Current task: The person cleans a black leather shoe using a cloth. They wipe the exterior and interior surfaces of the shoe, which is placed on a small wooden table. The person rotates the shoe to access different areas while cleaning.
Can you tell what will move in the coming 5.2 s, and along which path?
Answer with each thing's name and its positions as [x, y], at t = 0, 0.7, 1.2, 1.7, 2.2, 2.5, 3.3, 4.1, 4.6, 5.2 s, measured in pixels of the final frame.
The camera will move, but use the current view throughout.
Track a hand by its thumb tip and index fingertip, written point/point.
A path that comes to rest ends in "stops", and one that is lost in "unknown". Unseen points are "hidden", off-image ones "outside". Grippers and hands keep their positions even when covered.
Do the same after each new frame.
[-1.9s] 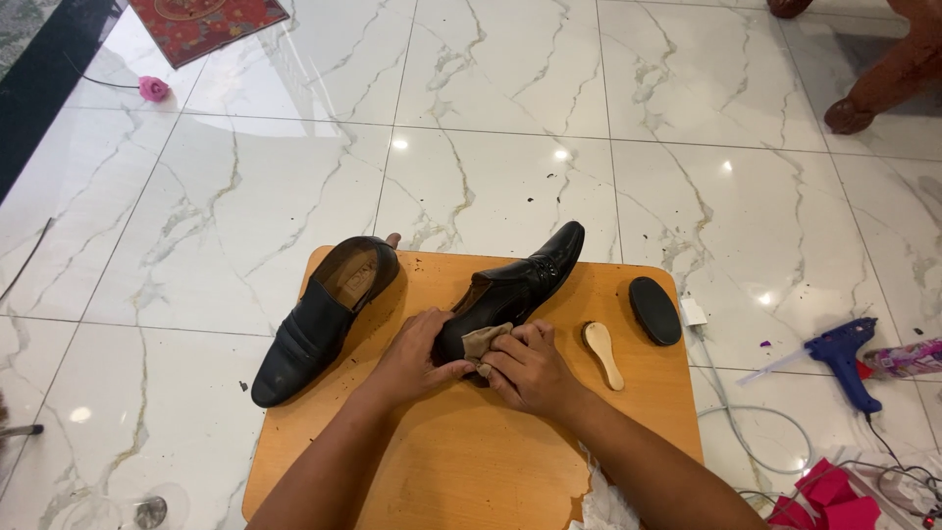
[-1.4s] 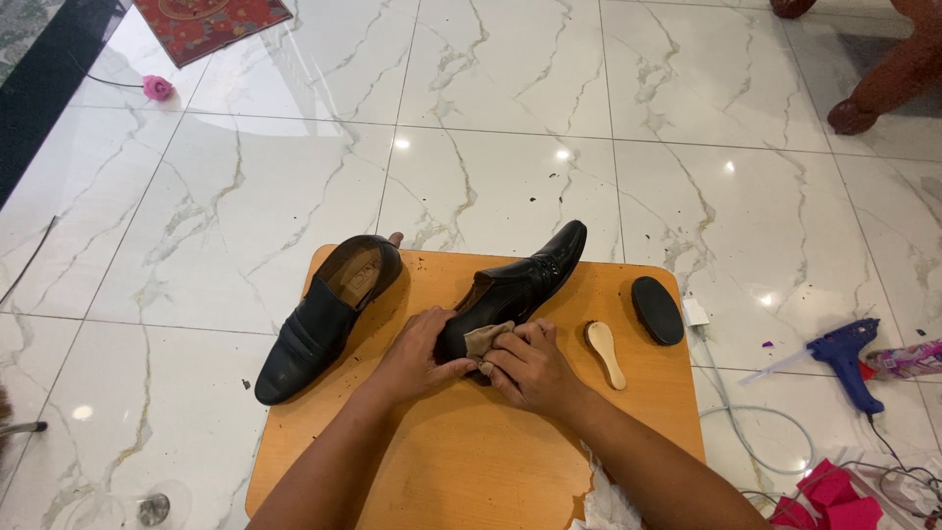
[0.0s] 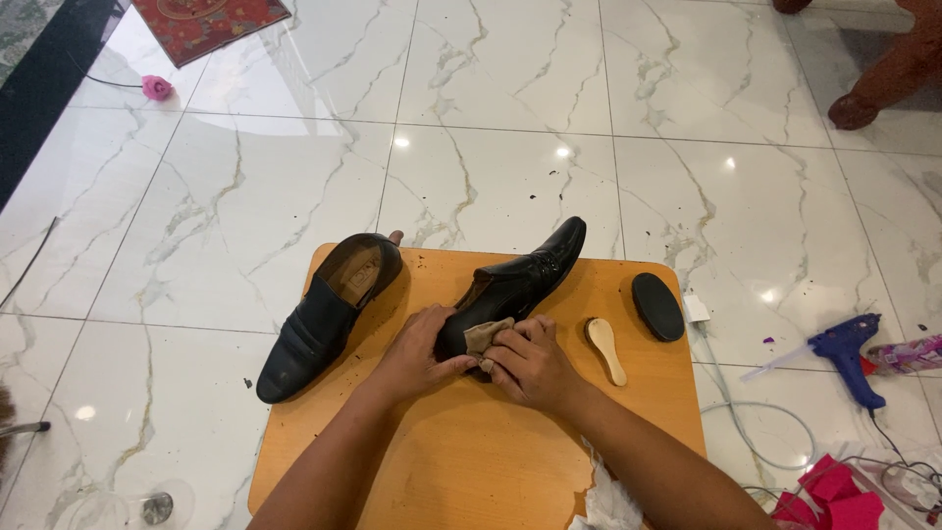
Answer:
beige cloth: [486, 339] [485, 339] [481, 341] [480, 338] [495, 326] [494, 324] [498, 317] [486, 345] [486, 341] [485, 337]
left hand: [477, 360]/[462, 317] [477, 360]/[461, 317] [469, 365]/[456, 320] [470, 363]/[455, 317] [476, 388]/[449, 299] [471, 382]/[448, 305] [469, 372]/[450, 304] [468, 375]/[458, 305] stops
right hand: [487, 361]/[489, 360] [486, 361]/[488, 360] [480, 366]/[483, 362] [484, 363]/[484, 362] [514, 340]/[515, 334] [514, 335]/[507, 315] [507, 327]/[507, 316] [486, 345]/[491, 342] [486, 349]/[485, 346] [490, 349]/[484, 336]

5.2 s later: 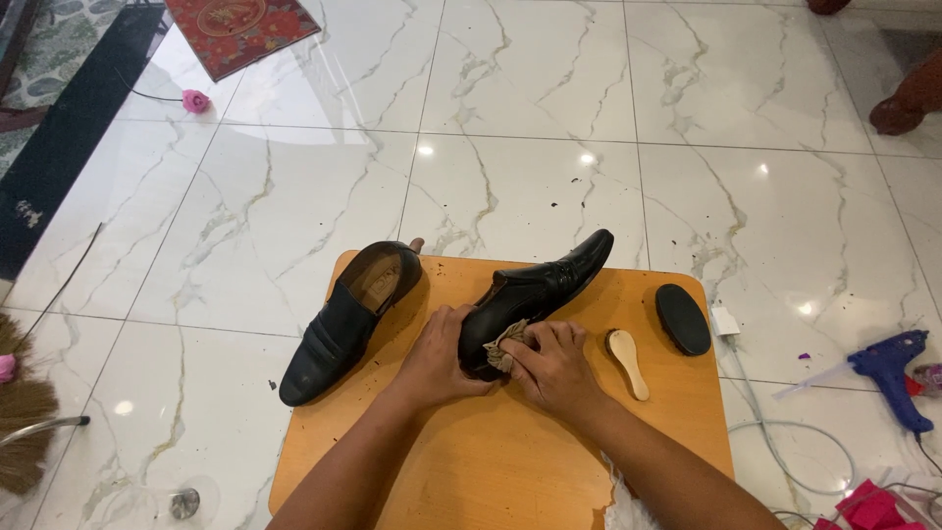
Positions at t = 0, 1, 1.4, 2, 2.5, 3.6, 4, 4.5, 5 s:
beige cloth: [505, 346] [505, 344] [505, 344] [505, 345] [562, 319] [528, 314] [504, 329] [530, 307] [525, 315]
right hand: [509, 358]/[504, 345] [512, 357]/[504, 344] [511, 358]/[504, 343] [514, 356]/[504, 344] [605, 303]/[593, 314] [514, 350]/[514, 327] [503, 374]/[499, 352] [531, 341]/[523, 328] [523, 343]/[527, 342]

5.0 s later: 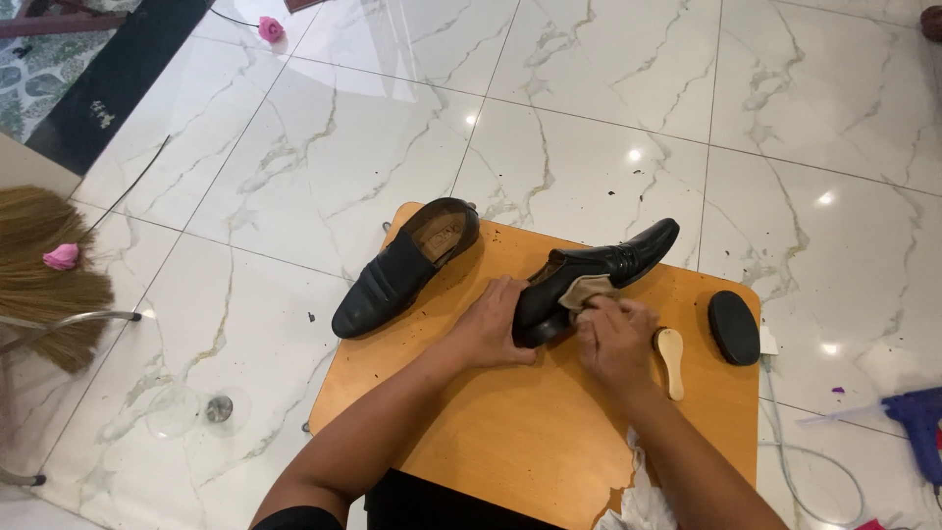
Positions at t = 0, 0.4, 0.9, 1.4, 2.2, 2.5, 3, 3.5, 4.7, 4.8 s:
beige cloth: [587, 293] [583, 287] [578, 296] [541, 315] [540, 311] [570, 292] [549, 301] [546, 306] [571, 292] [570, 293]
right hand: [582, 320]/[583, 320] [587, 323]/[589, 325] [583, 326]/[582, 330] [541, 350]/[548, 355] [537, 347]/[545, 352] [584, 313]/[582, 323] [543, 338]/[546, 325] [547, 336]/[551, 322] [576, 314]/[588, 310] [568, 319]/[578, 316]

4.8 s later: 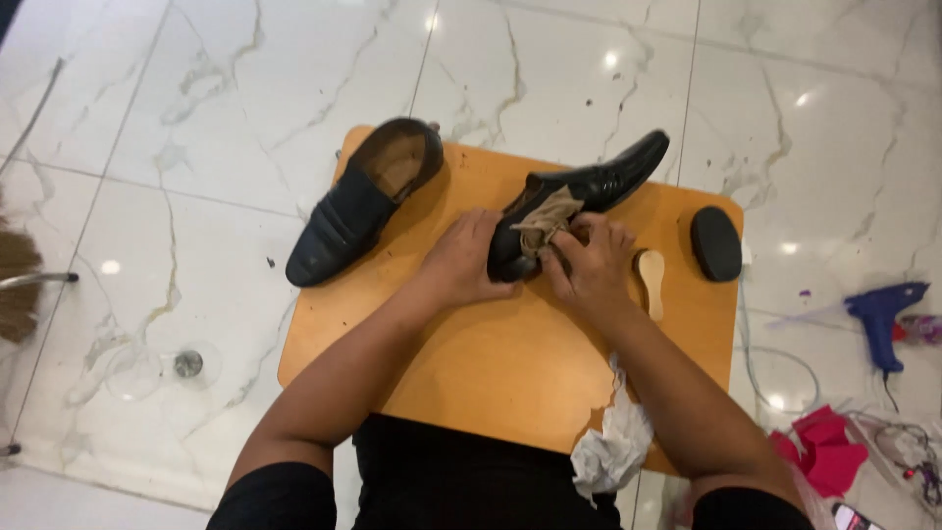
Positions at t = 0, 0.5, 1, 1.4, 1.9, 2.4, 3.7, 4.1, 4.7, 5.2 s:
black leather shoe: [577, 191] [576, 183] [574, 191] [566, 194] [559, 216] [536, 211] [531, 208] [524, 204] [484, 183] [520, 197]
beige cloth: [546, 218] [555, 212] [532, 234] [535, 239] [512, 272] [499, 292] [509, 296] [510, 295] [502, 271] [515, 283]
left hand: [511, 281]/[506, 218] [509, 277]/[502, 214] [511, 284]/[504, 218] [525, 304]/[508, 234] [508, 292]/[500, 248] [483, 254]/[483, 249] [493, 259]/[484, 264] [490, 257]/[480, 264] [468, 240]/[463, 252] [435, 215]/[458, 245]
right hand: [545, 247]/[556, 243] [554, 233]/[572, 236] [533, 264]/[541, 258] [552, 260]/[560, 256] [522, 296]/[544, 307] [523, 287]/[536, 288] [478, 311]/[503, 319] [483, 322]/[518, 315] [510, 322]/[499, 282] [519, 306]/[513, 303]

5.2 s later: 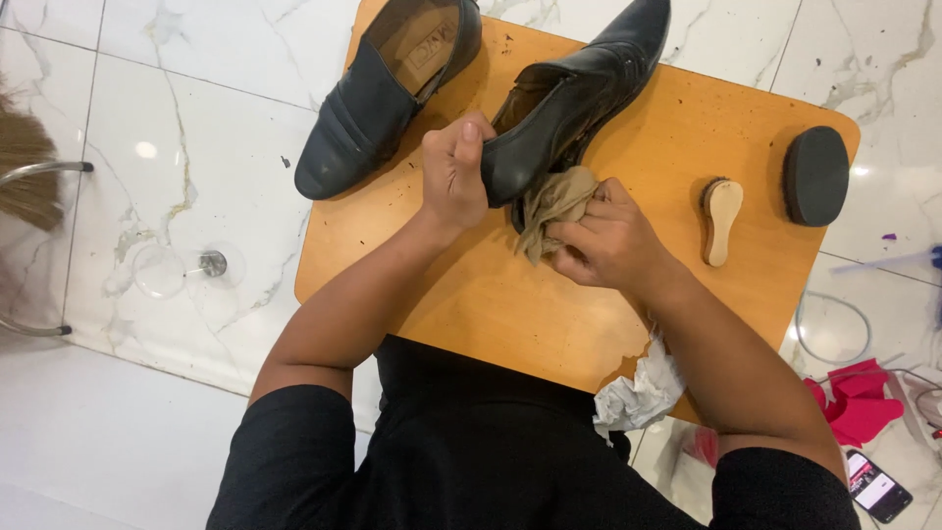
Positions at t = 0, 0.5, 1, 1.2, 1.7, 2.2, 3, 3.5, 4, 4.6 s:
black leather shoe: [577, 100] [577, 116] [587, 114] [585, 114] [574, 124] [572, 132] [573, 132] [578, 126] [581, 132] [584, 133]
beige cloth: [553, 209] [680, 123] [636, 158] stops
left hand: [462, 120]/[489, 161] [479, 132]/[486, 167] [485, 134]/[491, 167] [484, 136]/[491, 170] [483, 134]/[493, 165] [498, 135]/[492, 151] [490, 127]/[486, 135] [506, 123]/[492, 127] [520, 143]/[507, 142] [528, 155]/[512, 148]
right hand: [556, 238]/[549, 234] [689, 148]/[738, 114] [695, 150]/[645, 115] [671, 150]/[638, 121] [512, 254]/[523, 205] [509, 242]/[536, 215] [508, 239]/[538, 220] [525, 232]/[531, 208] [512, 242]/[530, 217] [513, 242]/[534, 216]

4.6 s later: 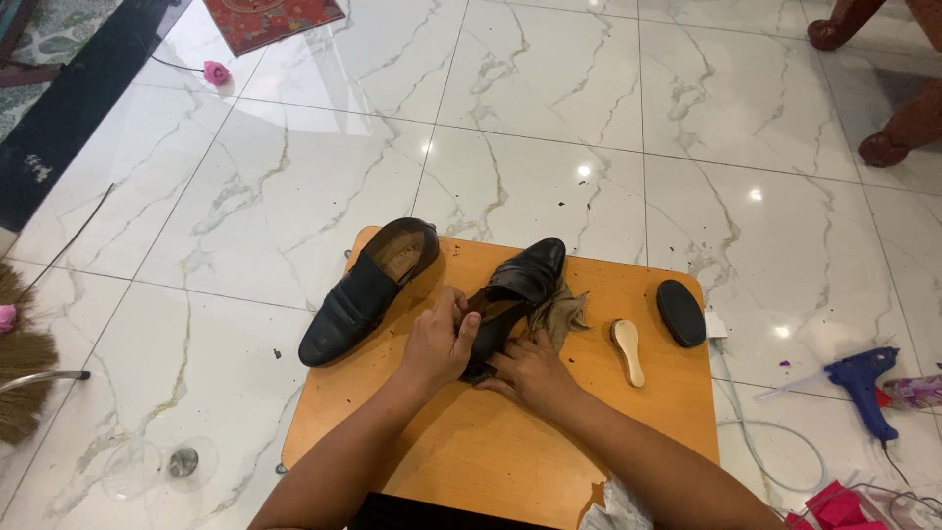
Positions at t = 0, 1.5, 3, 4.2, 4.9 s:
beige cloth: [561, 314] [561, 314] [544, 325] [553, 281] [531, 296]
left hand: [474, 311]/[465, 312] [478, 314]/[465, 313] [491, 319]/[468, 327] [498, 353]/[477, 352] [499, 352]/[479, 350]
right hand: [475, 385]/[489, 363] [472, 384]/[488, 366] [555, 313]/[545, 292] [562, 299]/[556, 283] [543, 306]/[535, 289]

